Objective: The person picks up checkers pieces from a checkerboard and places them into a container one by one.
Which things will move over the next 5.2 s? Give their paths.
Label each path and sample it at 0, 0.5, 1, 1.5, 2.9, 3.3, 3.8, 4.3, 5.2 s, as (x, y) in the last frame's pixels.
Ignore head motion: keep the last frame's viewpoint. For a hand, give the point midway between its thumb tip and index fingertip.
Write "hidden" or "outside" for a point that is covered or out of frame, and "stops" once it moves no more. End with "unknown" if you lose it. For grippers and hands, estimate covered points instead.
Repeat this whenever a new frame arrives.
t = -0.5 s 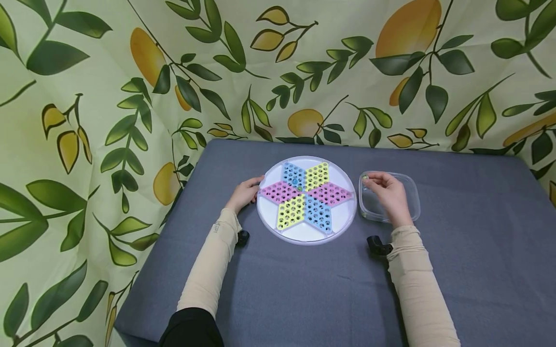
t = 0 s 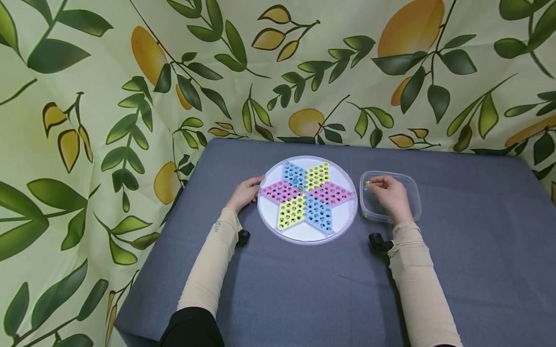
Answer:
right hand: (374, 183) (374, 186) (375, 184) (375, 183) (345, 178) (322, 182) (308, 186) (305, 188) (303, 189)

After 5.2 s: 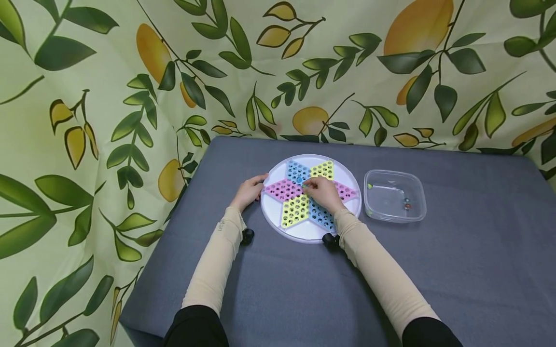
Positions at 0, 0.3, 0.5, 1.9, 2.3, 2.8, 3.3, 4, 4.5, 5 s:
green marble: (304, 186) (304, 186) (305, 186) (314, 184) (321, 183) (333, 181) (343, 181) (367, 179) (373, 180) (373, 184)
right hand: (306, 188) (306, 188) (306, 188) (315, 186) (324, 184) (335, 182) (345, 183) (370, 181) (376, 181) (380, 185)

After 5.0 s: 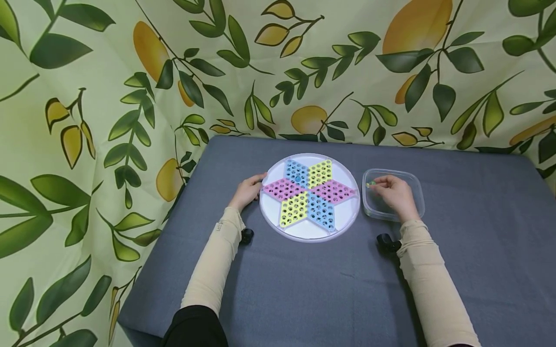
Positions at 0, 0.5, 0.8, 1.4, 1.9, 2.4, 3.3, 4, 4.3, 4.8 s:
green marble: (372, 183) (372, 183) (372, 185) hidden hidden hidden (404, 195) stops
right hand: (378, 184) (377, 185) (377, 185) (378, 183) (378, 181) (376, 175) (343, 166) (313, 171) (304, 175) (304, 177)

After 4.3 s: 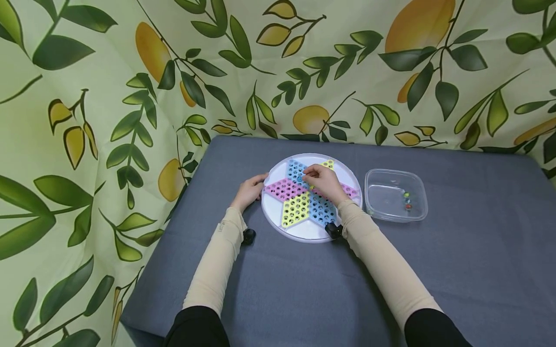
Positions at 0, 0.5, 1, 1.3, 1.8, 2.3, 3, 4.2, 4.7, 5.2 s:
blue marble: (301, 178) (301, 178) (301, 178) (301, 178) (302, 178) (308, 176) (316, 175) (354, 173) (369, 175) (373, 178)
right hand: (306, 175) (306, 177) (303, 177) (302, 178) (303, 179) (310, 177) (318, 176) (358, 173) (372, 174) (377, 179)

